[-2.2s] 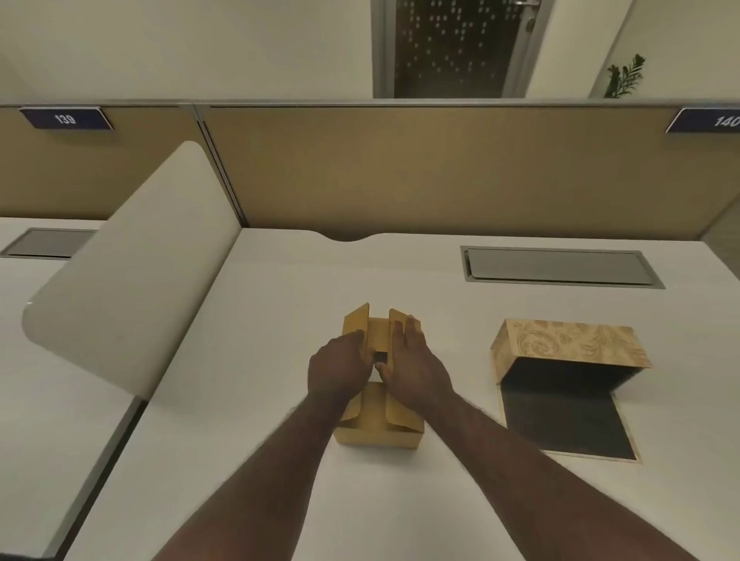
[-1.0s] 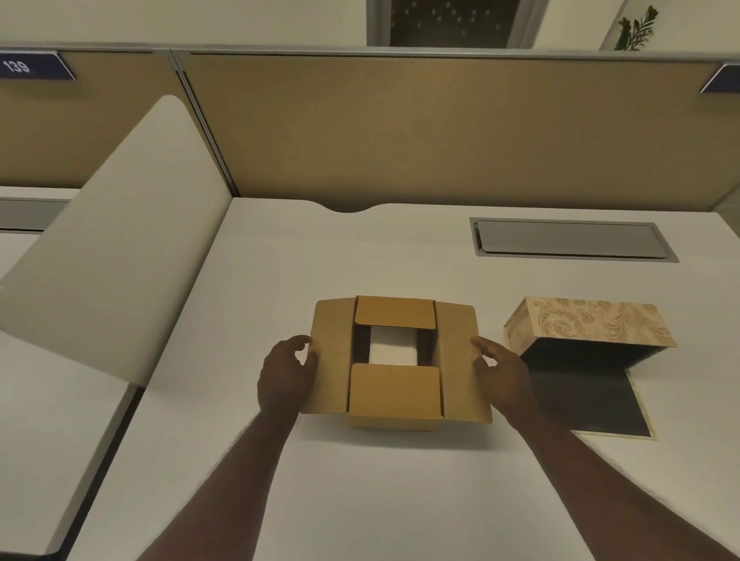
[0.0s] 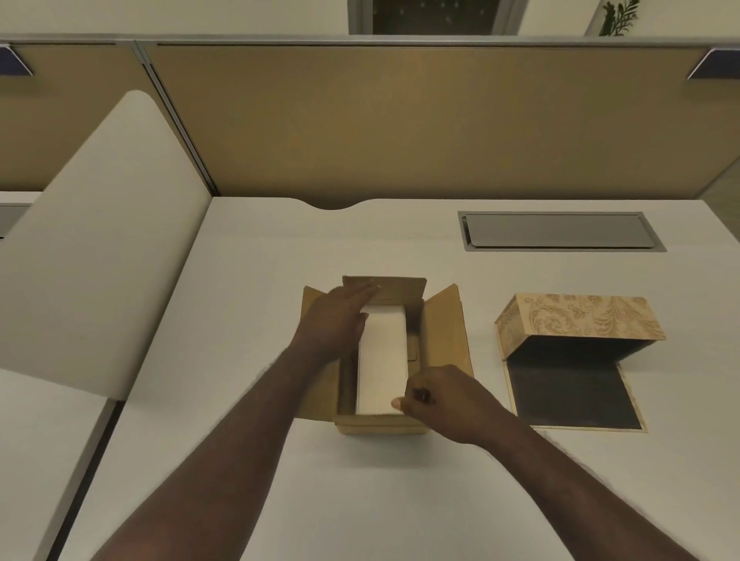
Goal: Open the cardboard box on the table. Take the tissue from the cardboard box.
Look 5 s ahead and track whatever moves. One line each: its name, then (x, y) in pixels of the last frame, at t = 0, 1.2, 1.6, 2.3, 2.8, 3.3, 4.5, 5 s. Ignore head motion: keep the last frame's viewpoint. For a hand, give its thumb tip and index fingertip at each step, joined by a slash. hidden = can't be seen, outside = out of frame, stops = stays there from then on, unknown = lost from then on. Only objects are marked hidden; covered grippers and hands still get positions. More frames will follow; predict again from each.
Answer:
left hand: (363, 315)/(374, 285) (364, 292)/(370, 272) (383, 346)/(366, 345) (389, 352)/(376, 365) (395, 345)/(379, 360) (390, 337)/(377, 359) (383, 324)/(376, 354) (379, 322)/(378, 349)
right hand: (393, 398)/(410, 413) (373, 405)/(387, 366) (388, 361)/(405, 358) (386, 364)/(397, 369) (389, 365)/(398, 369) (389, 364)/(398, 368) (386, 351)/(392, 367) (387, 342)/(392, 363)

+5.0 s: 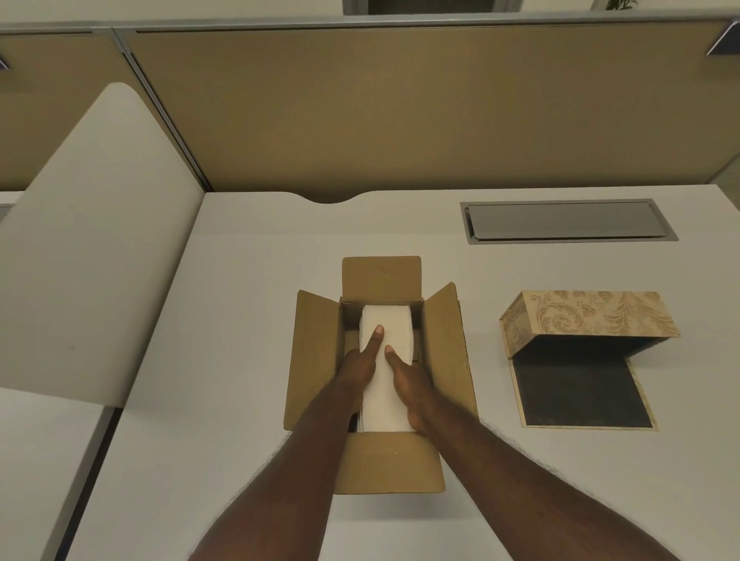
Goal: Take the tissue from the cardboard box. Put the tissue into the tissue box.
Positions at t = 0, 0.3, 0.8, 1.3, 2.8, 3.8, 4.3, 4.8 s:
stack of white tissues: (387, 368) (389, 368) (389, 363) (395, 347) (656, 355) (615, 428) (622, 420) (615, 386)
left hand: (380, 323)/(380, 350) (380, 324)/(386, 347) (380, 320)/(393, 341) (381, 300)/(396, 323) (639, 302)/(638, 323) (643, 394)/(620, 414) (602, 431)/(571, 414) (570, 382)/(532, 362)
right hand: (389, 344)/(395, 364) (389, 336)/(391, 356) (392, 334)/(393, 352) (397, 315)/(392, 331) (650, 318)/(606, 323) (627, 388)/(605, 380) (655, 397)/(639, 383) (658, 389)/(645, 380)

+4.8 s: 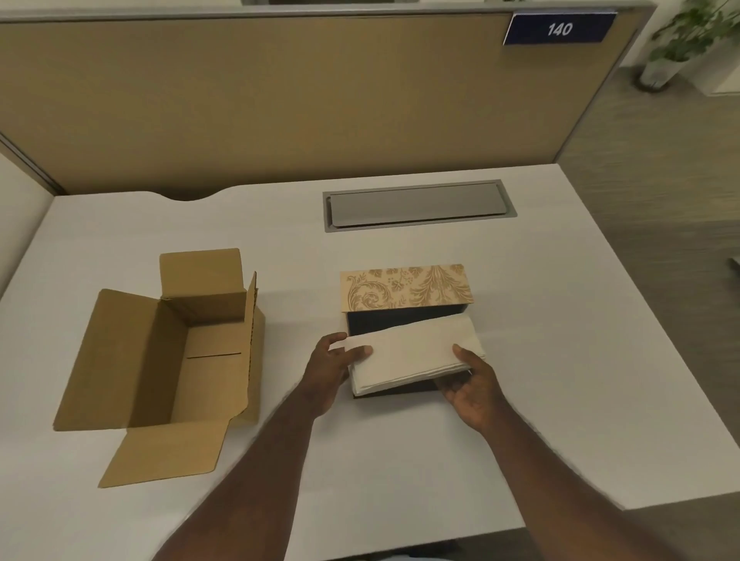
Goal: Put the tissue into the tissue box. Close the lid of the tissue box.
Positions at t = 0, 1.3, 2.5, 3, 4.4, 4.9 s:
beige floral tissue box: (407, 310) (407, 310) (407, 310) (409, 322) (411, 338) (410, 349)
left hand: (370, 354)/(351, 339) (370, 332)/(341, 326) (368, 348)/(355, 291) (365, 351)/(351, 296) (380, 382)/(354, 323) (376, 395)/(349, 358)
right hand: (448, 351)/(447, 344) (443, 341)/(447, 344) (446, 336)/(454, 278) (446, 337)/(459, 283) (453, 375)/(467, 322) (451, 386)/(469, 346)

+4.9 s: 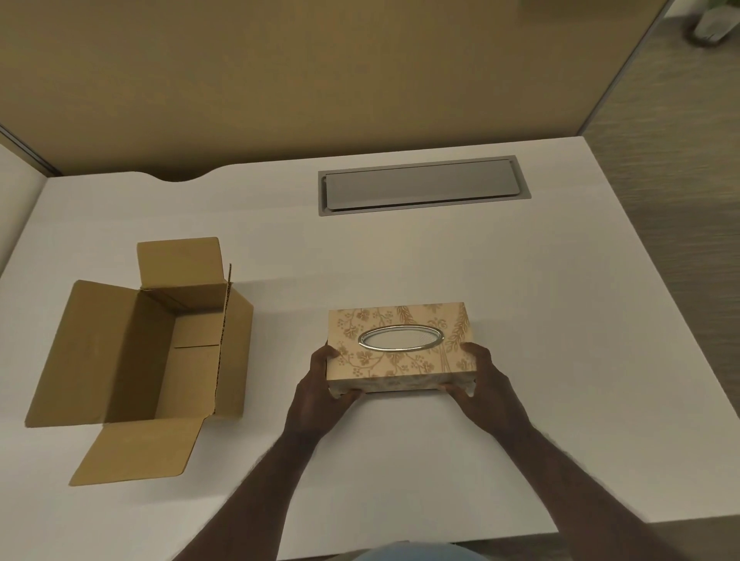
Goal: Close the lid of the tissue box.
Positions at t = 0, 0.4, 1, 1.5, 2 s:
left hand: (361, 394)/(333, 355) (363, 395)/(335, 350) (362, 397)/(339, 350) (361, 396)/(341, 351) (361, 365)/(326, 314)
right hand: (442, 387)/(463, 346) (443, 389)/(460, 350) (444, 396)/(458, 360) (444, 395)/(458, 358) (444, 359)/(462, 318)

